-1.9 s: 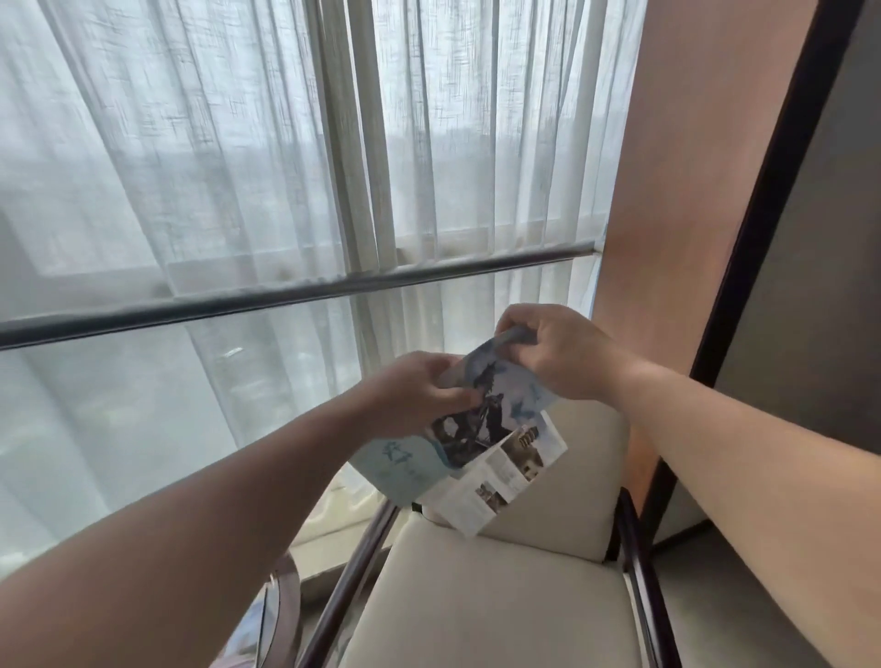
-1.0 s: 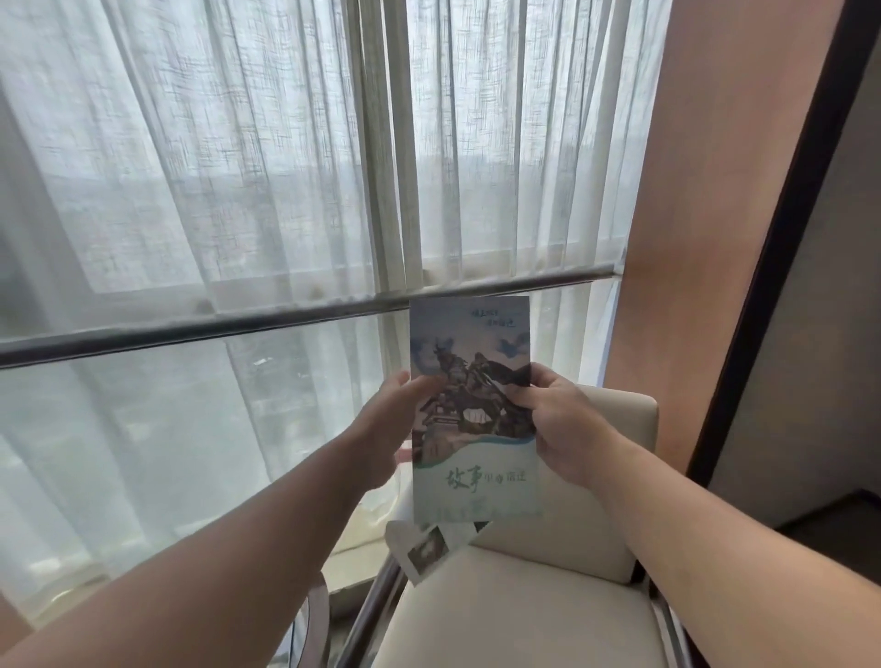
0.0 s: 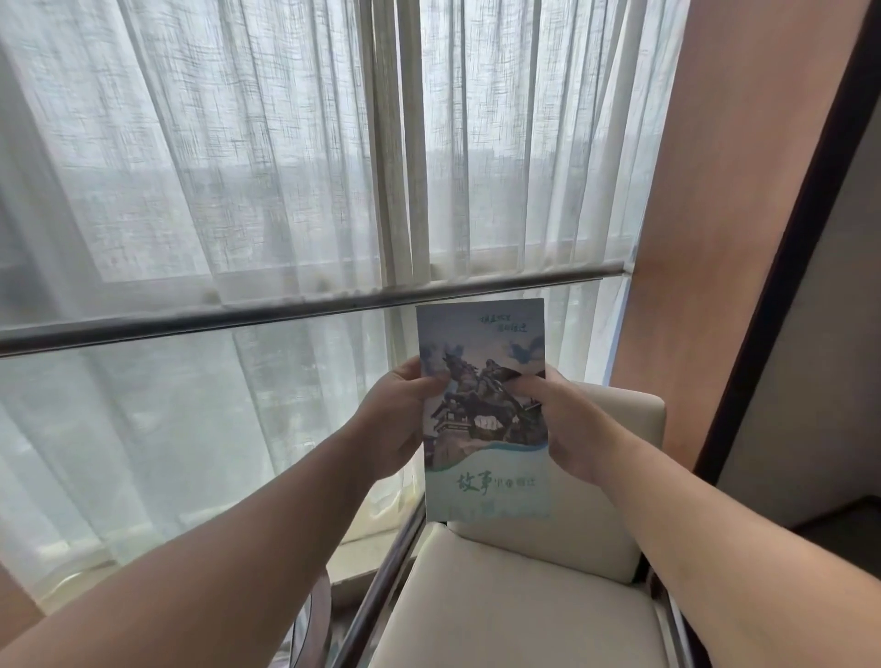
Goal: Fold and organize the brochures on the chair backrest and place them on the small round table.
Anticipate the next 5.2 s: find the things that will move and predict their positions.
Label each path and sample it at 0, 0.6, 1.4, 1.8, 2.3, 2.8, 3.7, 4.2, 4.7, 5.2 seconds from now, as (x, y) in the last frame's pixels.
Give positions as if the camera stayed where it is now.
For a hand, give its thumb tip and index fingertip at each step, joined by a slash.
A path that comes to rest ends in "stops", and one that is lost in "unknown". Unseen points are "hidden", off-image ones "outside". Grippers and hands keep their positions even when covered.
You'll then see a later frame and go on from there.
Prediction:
horse statue brochure: (485, 410) (464, 403) (229, 475) (250, 579) (258, 653) (262, 656) (262, 660) (260, 660) (266, 654) (270, 645)
left hand: (450, 380)/(465, 365) (442, 382)/(444, 373) (198, 461)/(198, 456) (219, 564)/(221, 563) (229, 650)/(225, 642) (240, 660)/(222, 627) (275, 658)/(269, 626) outside/(275, 644) (237, 641)/(221, 647) (237, 635)/(241, 623)
right hand: (497, 384)/(490, 368) (485, 377)/(488, 361) (264, 452)/(260, 449) (276, 549)/(284, 537) (275, 622)/(289, 611) (281, 628)/(296, 613) (284, 641)/(285, 588) (285, 641)/(285, 588) (275, 646)/(305, 625) (280, 634)/(307, 622)

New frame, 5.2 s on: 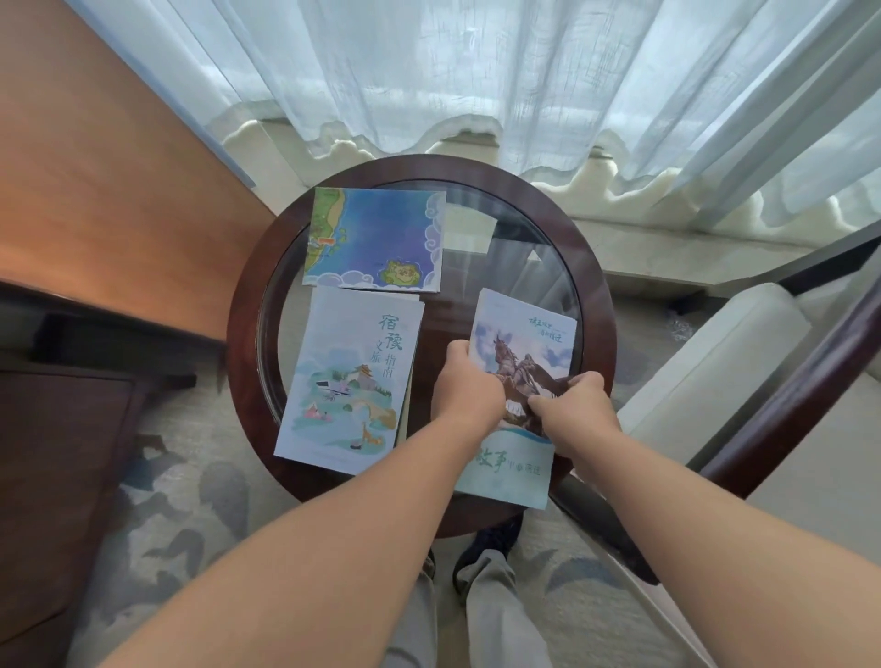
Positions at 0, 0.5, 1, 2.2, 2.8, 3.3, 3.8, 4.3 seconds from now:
horse statue brochure: (515, 397) (367, 383) stops
blue folded cartoon map: (374, 240) (374, 240) (374, 240) (376, 232) (367, 204) (356, 377) (364, 380) (363, 382)
left hand: (477, 376)/(482, 356) (318, 362)/(325, 348) (330, 358)/(308, 347) (321, 236)/(314, 222) (300, 219)/(295, 189) (302, 371)/(291, 362) (325, 373)/(315, 369) (323, 383)/(326, 363)
right hand: (532, 392)/(568, 386) (399, 365)/(418, 361) (383, 370)/(412, 357) (414, 253)/(433, 260) (440, 217)/(436, 222) (407, 380)/(412, 382) (401, 378)/(417, 379) (406, 380)/(415, 372)

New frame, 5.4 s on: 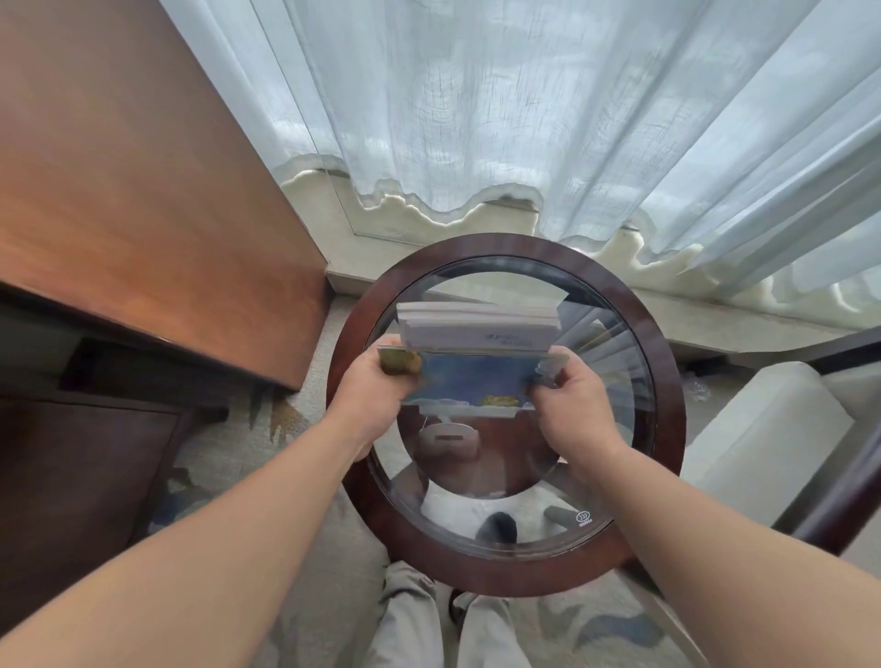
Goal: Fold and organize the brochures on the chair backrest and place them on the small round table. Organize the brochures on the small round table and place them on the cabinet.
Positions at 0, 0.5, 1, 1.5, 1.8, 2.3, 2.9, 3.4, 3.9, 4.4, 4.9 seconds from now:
horse statue brochure: (478, 361) (478, 367) (480, 378) (355, 293) outside hidden hidden outside outside outside outside
blue folded cartoon map: (471, 380) (473, 385) (471, 397) (349, 321) outside hidden hidden outside outside outside outside
left hand: (425, 384)/(430, 349) (424, 389)/(430, 351) (425, 403)/(435, 370) (288, 346)/(281, 322) outside unknown
right hand: (524, 385)/(512, 358) (527, 386)/(514, 360) (536, 394)/(520, 376) (441, 301)/(417, 287) outside unknown

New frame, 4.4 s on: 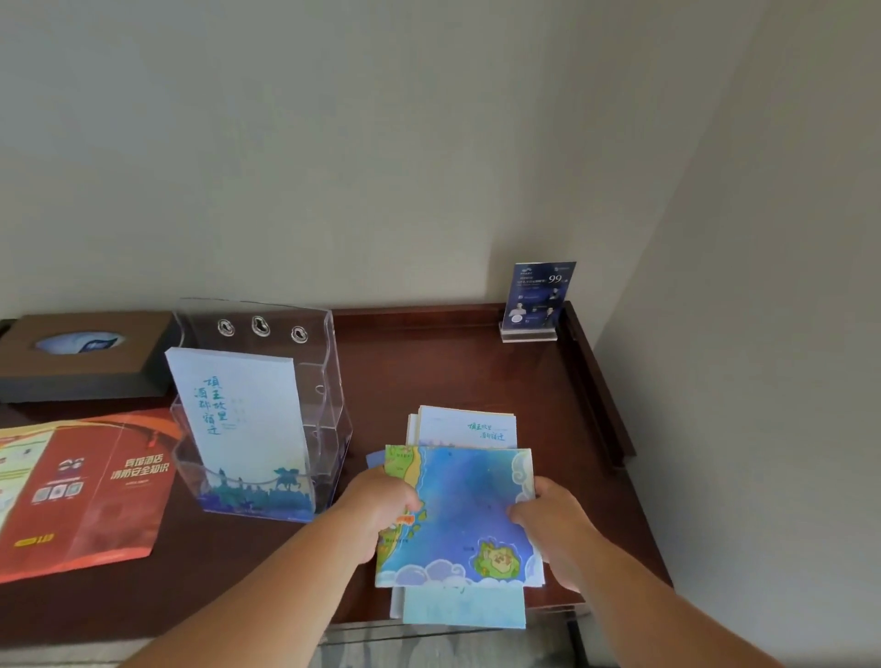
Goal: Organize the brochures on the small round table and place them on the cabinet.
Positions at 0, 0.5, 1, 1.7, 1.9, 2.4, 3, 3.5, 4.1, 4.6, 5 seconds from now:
horse statue brochure: (465, 512) (481, 436) (494, 432) (510, 544) (506, 519) stops
blue folded cartoon map: (457, 515) (474, 435) (488, 432) (503, 541) (499, 518) (497, 513) (503, 516) (507, 512) (549, 470) (537, 457) (526, 458)
colorful cartoon tourism map cover: (377, 460) (377, 460) (377, 460) (377, 460) (377, 460) (377, 460) (462, 394) (457, 364) (472, 383) (493, 404) (517, 414)
left hand: (414, 505)/(408, 495) (440, 426)/(432, 416) (451, 421)/(443, 415) (459, 524)/(453, 515) (454, 505)/(446, 498) (457, 453)/(440, 434) (445, 426)/(449, 384) (421, 387)/(428, 376) (426, 390)/(429, 391) (433, 411)/(438, 412) (454, 427)/(458, 433)
right hand: (510, 515)/(503, 496) (521, 441)/(518, 425) (529, 434)/(529, 420) (561, 536)/(554, 519) (558, 508)/(553, 493) (540, 513)/(556, 465) (552, 513)/(557, 496) (555, 505)/(561, 490) (598, 466)/(596, 449) (587, 453)/(595, 441) (578, 436)/(567, 427)

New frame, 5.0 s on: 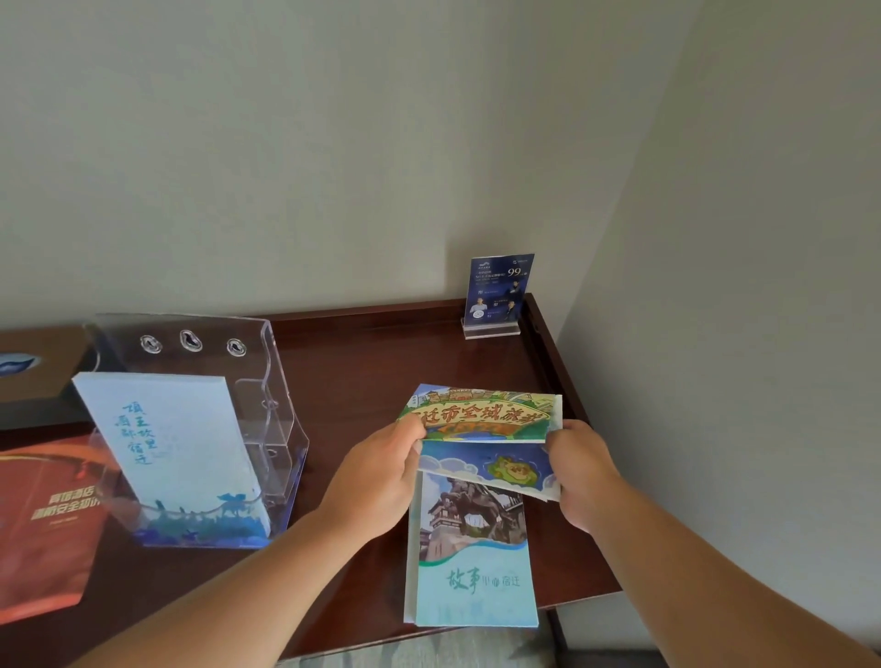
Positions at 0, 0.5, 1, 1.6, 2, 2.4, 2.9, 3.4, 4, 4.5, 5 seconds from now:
blue folded cartoon map: (491, 461) (488, 466) (491, 468) (490, 479) hidden hidden hidden hidden hidden hidden hidden
colorful cartoon tourism map cover: (480, 416) (478, 423) (480, 424) (480, 434) (467, 427) (477, 446) (470, 442) (468, 510) stops
left hand: (414, 436)/(418, 443) (419, 453)/(423, 459) (425, 455)/(430, 462) (425, 466)/(429, 466) (405, 418)/(407, 397) (411, 455)/(427, 423) (417, 453)/(425, 422) (427, 488)/(401, 451) (467, 500)/(445, 443) (450, 494)/(423, 438) (482, 517)/(457, 454)
right hand: (543, 435)/(532, 426) (539, 427)/(509, 420) (540, 427)/(508, 414) (538, 423)/(514, 416) (532, 426)/(511, 407) (531, 443)/(539, 434) (535, 439)/(537, 448) (505, 515)/(522, 447) (487, 539)/(499, 450) (488, 537)/(501, 449) (508, 564)/(500, 454)

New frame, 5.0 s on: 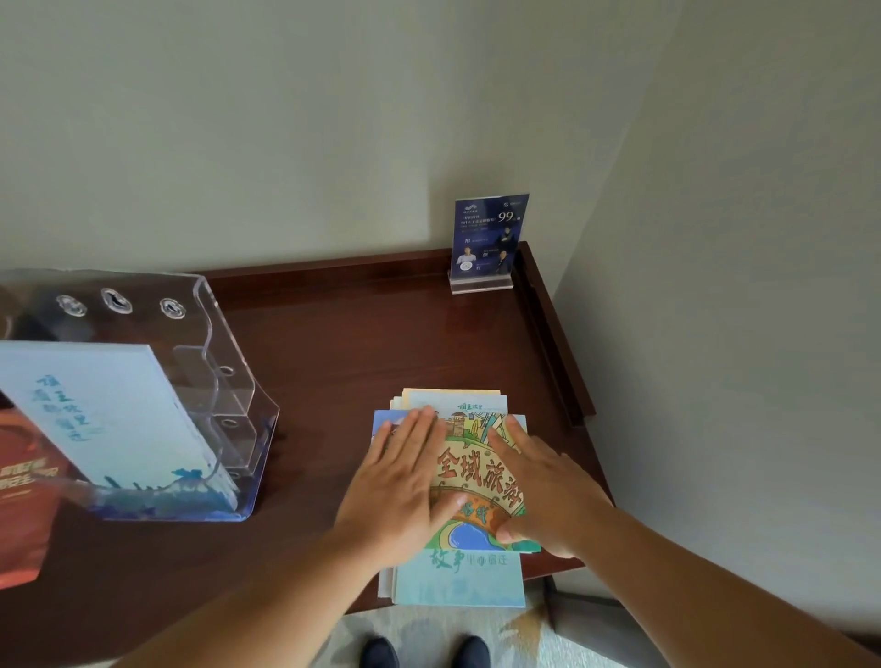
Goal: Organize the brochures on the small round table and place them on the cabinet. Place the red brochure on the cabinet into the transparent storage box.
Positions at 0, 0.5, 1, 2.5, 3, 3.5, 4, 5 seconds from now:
red trifold brochure: (25, 496) (25, 496) (25, 496) (25, 496) (25, 496) (25, 496) (25, 496) outside
left hand: (464, 488)/(439, 421) (506, 509)/(482, 436) (421, 490)/(399, 422) (290, 536)/(286, 475) outside outside outside outside
right hand: (491, 535)/(487, 421) (509, 528)/(490, 422) (500, 525)/(489, 422) (346, 497)/(342, 472) (32, 601)/(49, 560) outside outside outside

